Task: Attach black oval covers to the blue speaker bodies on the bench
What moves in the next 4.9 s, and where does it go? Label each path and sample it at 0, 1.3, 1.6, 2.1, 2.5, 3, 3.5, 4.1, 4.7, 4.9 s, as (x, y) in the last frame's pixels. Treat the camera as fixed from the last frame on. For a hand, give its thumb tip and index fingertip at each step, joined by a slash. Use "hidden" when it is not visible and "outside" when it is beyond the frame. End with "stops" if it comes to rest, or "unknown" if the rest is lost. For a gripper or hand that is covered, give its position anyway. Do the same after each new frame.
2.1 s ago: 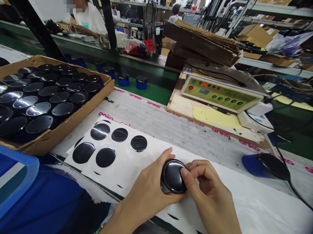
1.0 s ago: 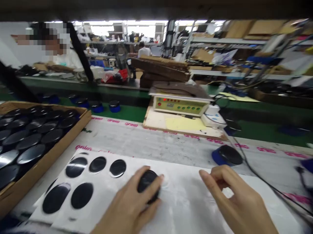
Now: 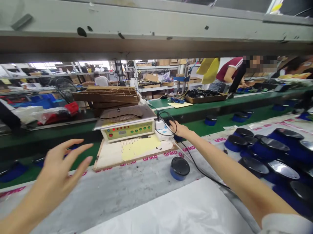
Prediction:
blue speaker with black top: (179, 168) (131, 190) (123, 190) (121, 185) (119, 187) (123, 185) (118, 185) (120, 187) (94, 154) (75, 147)
blue speaker with black top: (179, 136) (205, 146) stops
left hand: (90, 160)/(95, 150) (128, 202)/(126, 170) (116, 198)/(119, 171) (114, 195)/(107, 167) (114, 194)/(106, 166) (116, 189)/(111, 168) (120, 192)/(107, 165) (116, 192)/(107, 168) (100, 163)/(83, 143) (78, 143)/(75, 138)
right hand: (169, 129)/(169, 125) (190, 145)/(193, 134) (118, 213)/(106, 180) unknown

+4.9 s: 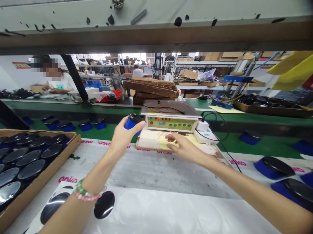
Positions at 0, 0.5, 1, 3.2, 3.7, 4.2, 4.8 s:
blue speaker with black top: (134, 124) (154, 134) hidden outside hidden hidden hidden
blue speaker with black top: hidden hidden hidden hidden (230, 135) (249, 137) (213, 190)
left hand: (144, 121)/(137, 117) (149, 125)/(155, 129) unknown
right hand: (166, 141)/(165, 138) (160, 147)/(160, 147) (159, 145)/(160, 145) unknown

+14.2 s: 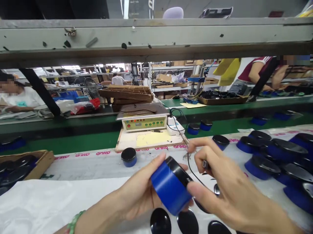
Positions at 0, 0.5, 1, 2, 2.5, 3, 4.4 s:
blue speaker with black top: (220, 142) (220, 142) (220, 142) (220, 142) (220, 142) (220, 142) (158, 171)
blue speaker with black top: (172, 185) (155, 181) (154, 178) (163, 178) (168, 177) (172, 177) (145, 156)
test cable with plug: (205, 165) (195, 180) (209, 166) (211, 166) (212, 169) (214, 167) (186, 159)
left hand: (164, 149)/(185, 164) (145, 153)/(161, 157) (147, 161)/(158, 155) (178, 200)/(168, 153) unknown
right hand: (192, 179)/(201, 176) (181, 176)/(178, 180) (181, 185)/(188, 205) (183, 180)/(177, 185) (187, 187)/(182, 193) (189, 188)/(187, 193) (186, 165)/(178, 165)

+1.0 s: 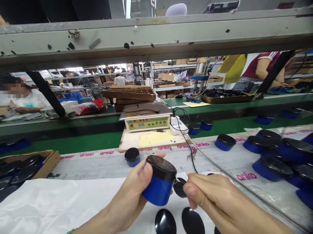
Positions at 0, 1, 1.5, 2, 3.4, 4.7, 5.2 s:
blue speaker with black top: (225, 142) (225, 142) (225, 142) (225, 142) (161, 172) (179, 179) (177, 185)
blue speaker with black top: (159, 180) (168, 180) (173, 179) (177, 178) (147, 156) stops
test cable with plug: (215, 168) (217, 168) (218, 171) (220, 169) (191, 160) hidden (228, 173)
left hand: (151, 162)/(161, 155) (184, 203)/(172, 154) unknown
right hand: (187, 187)/(194, 208) (188, 181)/(182, 187) (192, 189)/(187, 196) (195, 190)/(192, 195) (191, 166)/(183, 167) unknown

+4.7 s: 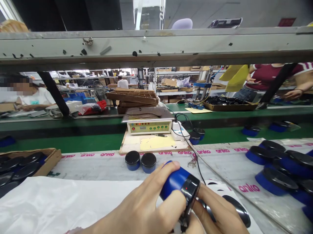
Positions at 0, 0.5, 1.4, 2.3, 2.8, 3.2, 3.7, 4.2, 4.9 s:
blue speaker with black top: (180, 185) (178, 192) (160, 153) (160, 153) (160, 153) (160, 153) (160, 153) (160, 153) hidden
blue speaker with black top: (194, 138) (194, 138) (191, 144) (166, 165) (171, 170) (179, 174) (178, 182) (181, 158) (181, 161)
blue speaker with black top: (200, 134) (200, 134) (200, 134) (200, 134) (200, 134) (200, 134) (200, 134) (200, 134) (194, 153)
test cable with plug: hidden (230, 183) (208, 136) (191, 168) (218, 172) (218, 175) (219, 175) (219, 176) (218, 138)
left hand: (177, 205)/(201, 220) (177, 200)/(189, 174) (195, 170)/(181, 135) (180, 177)/(166, 150) (187, 194)/(176, 148) (174, 200)/(216, 198) (174, 193)/(200, 168) (185, 166)/(186, 148) (180, 131)/(202, 141)

